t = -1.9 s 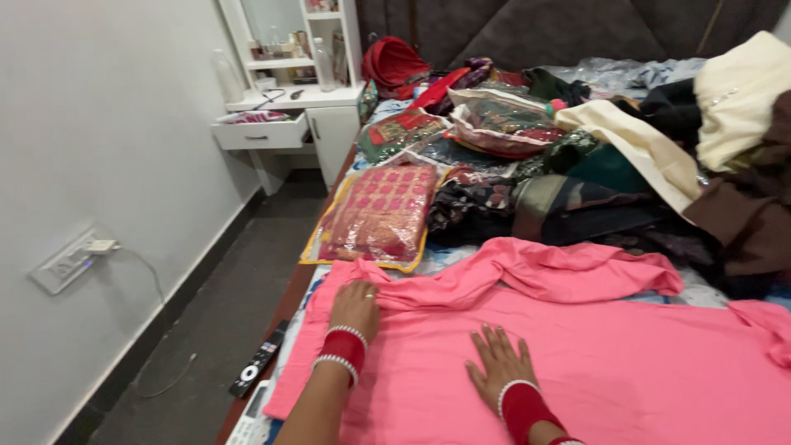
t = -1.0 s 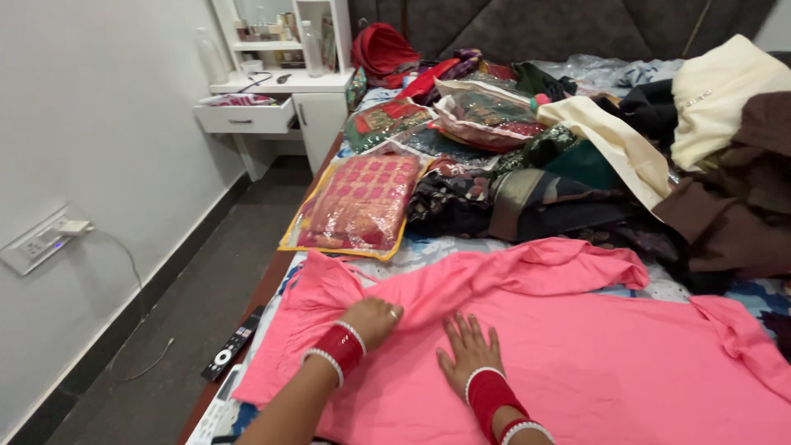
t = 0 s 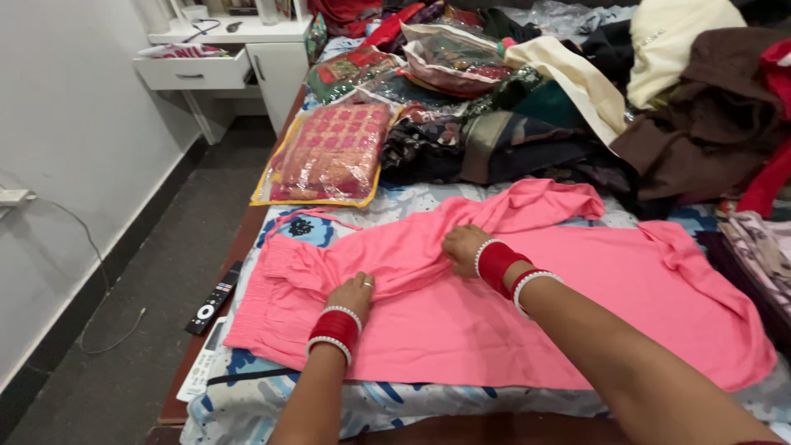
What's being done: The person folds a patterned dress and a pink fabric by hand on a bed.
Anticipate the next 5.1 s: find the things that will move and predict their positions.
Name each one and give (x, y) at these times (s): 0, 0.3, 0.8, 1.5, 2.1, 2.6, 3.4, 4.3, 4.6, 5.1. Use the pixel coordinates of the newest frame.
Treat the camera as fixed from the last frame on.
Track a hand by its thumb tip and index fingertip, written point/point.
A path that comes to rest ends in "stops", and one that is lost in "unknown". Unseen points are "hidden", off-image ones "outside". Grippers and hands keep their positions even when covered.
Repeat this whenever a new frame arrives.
pink drawstring trousers: (482, 290) (481, 292) (482, 289) (487, 300) (494, 297) (492, 302) (489, 300) (478, 303) (463, 308) (452, 319)
left hand: (364, 294)/(369, 281) (364, 295)/(368, 284) (362, 294)/(367, 283) (277, 284)/(281, 267) (264, 324)/(278, 295) (255, 313)/(270, 291) (274, 302)/(233, 294) (352, 274)/(356, 264) (440, 294)/(430, 269) (453, 287)/(428, 258)
right hand: (454, 263)/(452, 258) (449, 271)/(453, 262) (607, 260)/(608, 259) (698, 286)/(691, 281) (501, 346)/(495, 327) (453, 359)/(439, 342) (419, 341)/(416, 301) (408, 338)/(410, 299) (502, 321)/(509, 289) (664, 302)/(681, 291)

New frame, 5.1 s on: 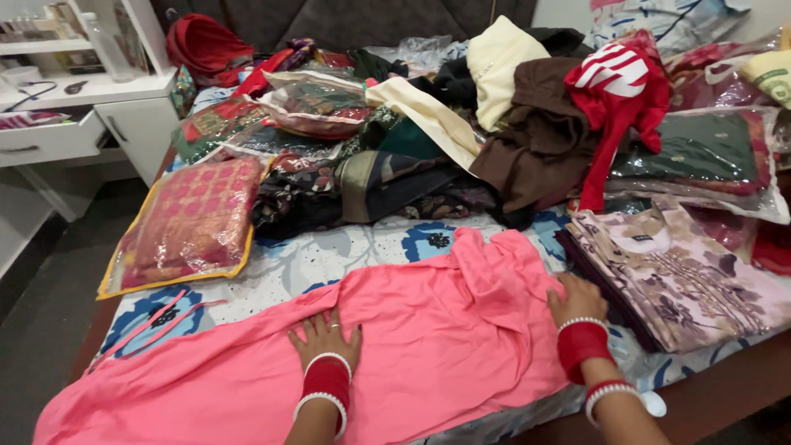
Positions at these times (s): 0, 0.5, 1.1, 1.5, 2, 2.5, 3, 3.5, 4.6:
pink drawstring trousers: (365, 358) (370, 352) (381, 344) (385, 346) (381, 336) (375, 327) (376, 319) stops
left hand: (358, 326)/(330, 303) (358, 327)/(328, 303) (366, 324)/(337, 299) (355, 320)/(359, 301) (300, 317)/(314, 304) (306, 271)/(299, 263) (300, 274)/(298, 265) (303, 276)/(302, 262) (303, 274)/(302, 260)
right hand: (542, 294)/(553, 281) (590, 303)/(590, 294) (586, 298)/(594, 281) (468, 303)/(467, 283) (411, 302)/(418, 275) (411, 303)/(417, 277) (474, 253)/(469, 231) (548, 234)/(548, 236) (508, 290)/(497, 268)

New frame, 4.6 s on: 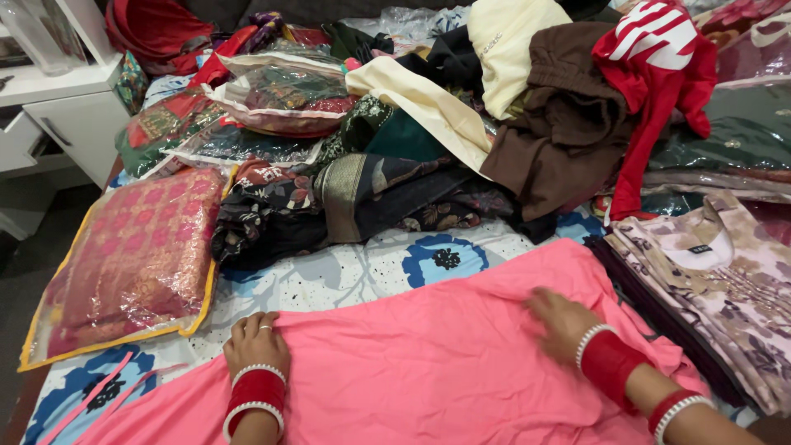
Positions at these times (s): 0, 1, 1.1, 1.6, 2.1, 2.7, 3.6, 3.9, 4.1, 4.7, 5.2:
pink drawstring trousers: (377, 383) (373, 390) (375, 390) (371, 394) (354, 430) outside outside outside outside (347, 440) (360, 427)
left hand: (275, 335)/(273, 315) (282, 327)/(269, 307) (283, 326)/(270, 306) (283, 329)/(259, 302) (376, 396)/(354, 360) (432, 437)/(397, 384) outside outside outside/(497, 444) (354, 436)/(310, 391) (335, 423)/(315, 381)
right hand: (540, 340)/(523, 309) (338, 364)/(339, 315) (312, 398)/(316, 341) (554, 292)/(572, 269) (438, 333)/(449, 299) (600, 347)/(607, 318) (676, 412)/(679, 406) (720, 416)/(711, 409) (522, 378)/(516, 356) (593, 372)/(615, 335) (351, 404)/(356, 361)

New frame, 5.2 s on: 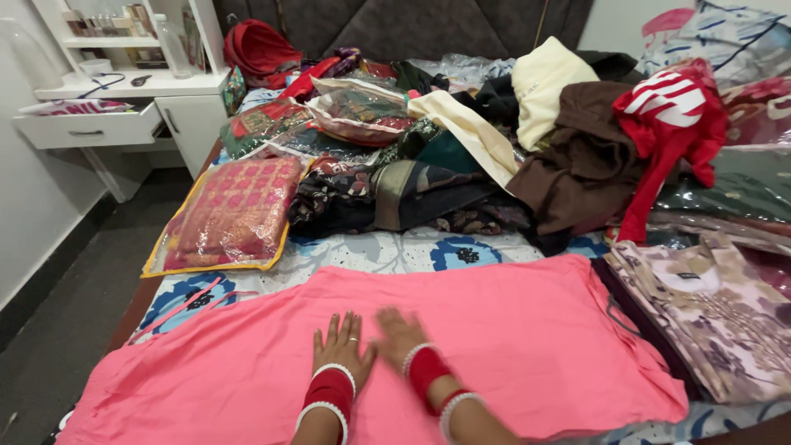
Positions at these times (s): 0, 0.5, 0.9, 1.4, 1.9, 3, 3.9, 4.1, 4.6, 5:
pink drawstring trousers: (383, 356) (385, 348) (387, 351) (385, 355) (397, 349) (398, 332) (393, 337) (391, 337) (405, 333) (414, 345)
left hand: (367, 342)/(355, 312) (371, 316)/(344, 290) (363, 304)/(337, 280) (359, 307)/(335, 284) (369, 352)/(355, 323) (163, 328)/(135, 334) (85, 379)/(64, 382) outside (165, 376)/(135, 384) (161, 414)/(153, 376)
right hand: (378, 342)/(385, 312) (504, 307)/(530, 284) (480, 290)/(483, 269) (549, 275)/(568, 258) (392, 321)/(404, 292) (317, 328)/(324, 292) (317, 330)/(325, 294) (317, 329)/(324, 294) (323, 341)/(330, 305) (331, 384)/(335, 343)

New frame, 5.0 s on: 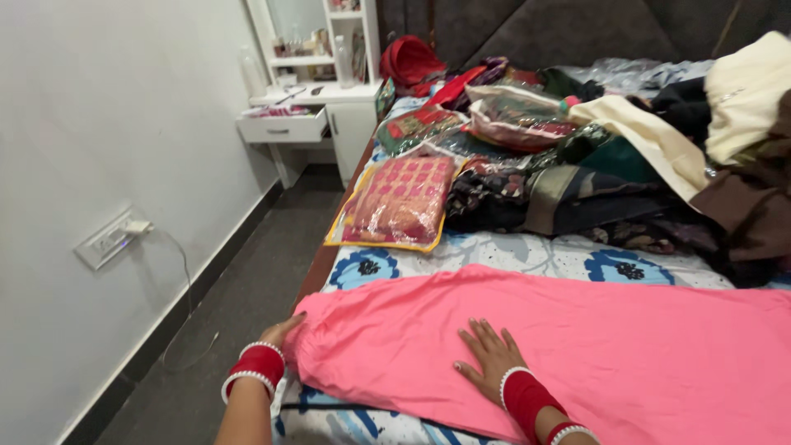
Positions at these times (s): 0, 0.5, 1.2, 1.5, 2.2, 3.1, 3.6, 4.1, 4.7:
pink drawstring trousers: (538, 352) (518, 343) (495, 359) (476, 359) (466, 351) (477, 371) (497, 366) (499, 377) (501, 365)
left hand: (310, 352)/(304, 321) (289, 291)/(283, 299) (402, 311)/(398, 300) (476, 340)/(461, 309) (481, 335)/(464, 304) (487, 330)/(468, 301) (482, 348)/(468, 318) (481, 375)/(464, 339) (442, 409)/(456, 388)
right hand: (457, 365)/(463, 328) (440, 355)/(446, 318) (490, 355)/(495, 326) (701, 372)/(739, 361) (652, 323)/(673, 304) (674, 321)/(699, 305) (453, 299)/(460, 275) (440, 305)/(448, 293) (445, 293)/(456, 286)

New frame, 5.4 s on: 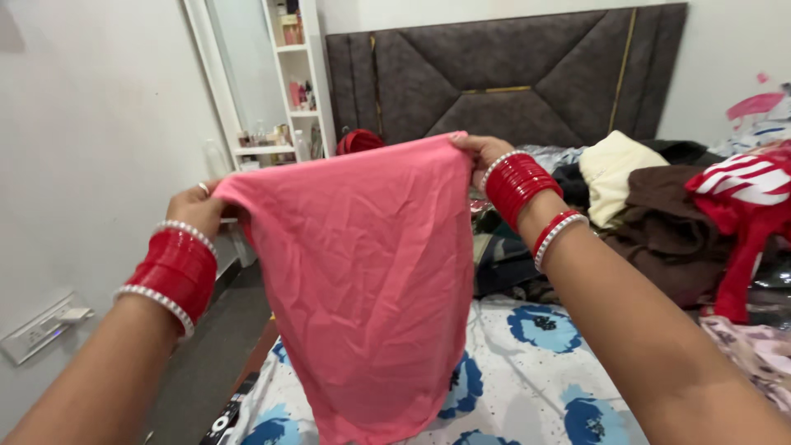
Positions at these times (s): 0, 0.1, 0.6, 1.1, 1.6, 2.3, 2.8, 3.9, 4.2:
pink drawstring trousers: (368, 284) (379, 265) (487, 292) (495, 290) (489, 293) (507, 277) (610, 227) (442, 388) (432, 385)
left hand: (229, 191)/(241, 182) (234, 163)/(245, 153) (343, 140)/(369, 138) (395, 157)/(401, 144) (388, 179)/(381, 171) (425, 146)/(415, 139) (474, 168)/(478, 166) (392, 366)/(386, 354) (350, 365)/(336, 349)
right hand: (453, 134)/(448, 137) (473, 111)/(468, 113) (587, 99)/(591, 110) (612, 131)/(603, 115) (615, 154)/(591, 146) (640, 153)/(642, 154) (702, 178)/(710, 179) (455, 390)/(453, 379) (507, 346)/(506, 345)

